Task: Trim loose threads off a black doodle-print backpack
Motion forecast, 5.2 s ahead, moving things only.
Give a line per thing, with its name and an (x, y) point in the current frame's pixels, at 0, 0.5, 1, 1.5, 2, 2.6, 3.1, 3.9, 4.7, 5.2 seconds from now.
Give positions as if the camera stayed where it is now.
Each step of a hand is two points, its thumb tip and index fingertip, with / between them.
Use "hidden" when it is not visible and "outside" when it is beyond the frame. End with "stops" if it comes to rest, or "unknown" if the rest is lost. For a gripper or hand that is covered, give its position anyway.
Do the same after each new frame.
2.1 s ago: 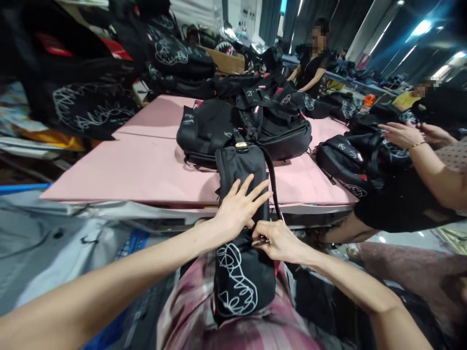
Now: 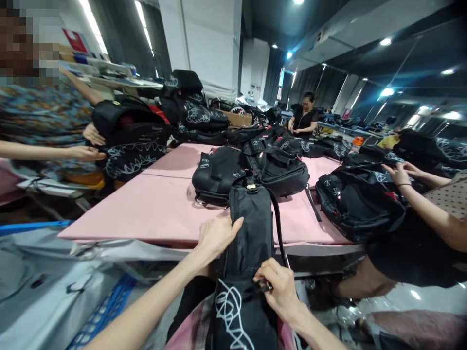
black doodle-print backpack: (247, 264) (269, 211) (267, 209) (260, 210) (257, 206) (259, 206) (262, 202) (250, 205) (253, 191) (247, 192)
small metal thread snips: (265, 284) (303, 274) (311, 221) (273, 199) (290, 206) (296, 190) (315, 180) (320, 179) (309, 163) hidden
left hand: (241, 217)/(232, 225) (268, 243)/(261, 239) (261, 228)/(255, 225) (264, 233)/(260, 224) (259, 235)/(257, 225) (258, 238)/(256, 228) (261, 230)/(257, 220) unknown
right hand: (265, 278)/(256, 283) (294, 265)/(289, 268) (298, 212)/(300, 217) (286, 194)/(272, 193) (292, 195)/(279, 194) (288, 192)/(295, 180) (304, 176)/(304, 179) (310, 171)/(308, 174) (292, 158)/(292, 149) (265, 143)/(262, 143)

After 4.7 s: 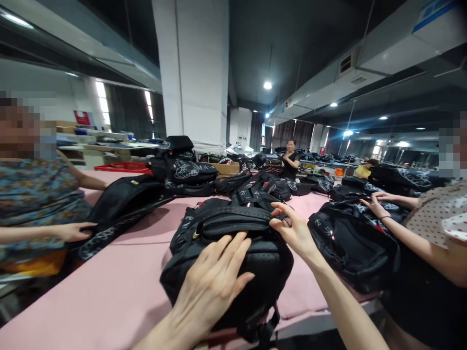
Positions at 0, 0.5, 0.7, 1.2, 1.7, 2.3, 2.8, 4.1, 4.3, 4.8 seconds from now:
black doodle-print backpack: (230, 267) (224, 268) (224, 274) (223, 270) (237, 262) (238, 263) (231, 330) outside outside outside
small metal thread snips: (285, 221) hidden hidden hidden (288, 246) (282, 242) hidden (229, 310) stops
left hand: (248, 264)/(250, 242) (259, 265)/(249, 235) (262, 275)/(246, 254) (245, 264)/(236, 263) (256, 221)/(238, 228) (200, 236)/(196, 251) unknown
right hand: (268, 219)/(268, 208) (241, 209)/(239, 208) (230, 202)/(238, 209) (230, 197)/(240, 205) (273, 249)/(278, 259) (268, 246)/(279, 251) (282, 220)/(283, 225) (225, 316)/(225, 302) (228, 313)/(228, 306) (229, 311)/(228, 307)

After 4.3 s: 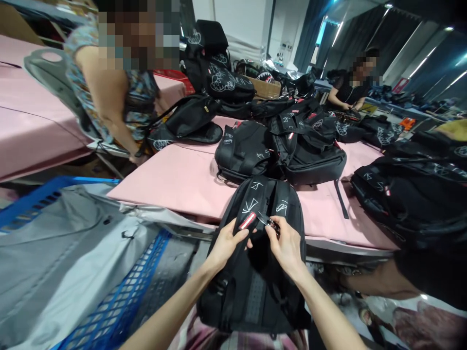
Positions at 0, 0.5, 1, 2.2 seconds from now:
small metal thread snips: (268, 223) (269, 223) (268, 223) (250, 207)
left hand: (251, 230)/(250, 226) (255, 229)/(255, 226) (255, 230)/(256, 227) (227, 216)/(235, 228)
right hand: (270, 227)/(269, 221) (272, 226)/(269, 222) (270, 225)/(268, 221) (252, 211)/(249, 206)

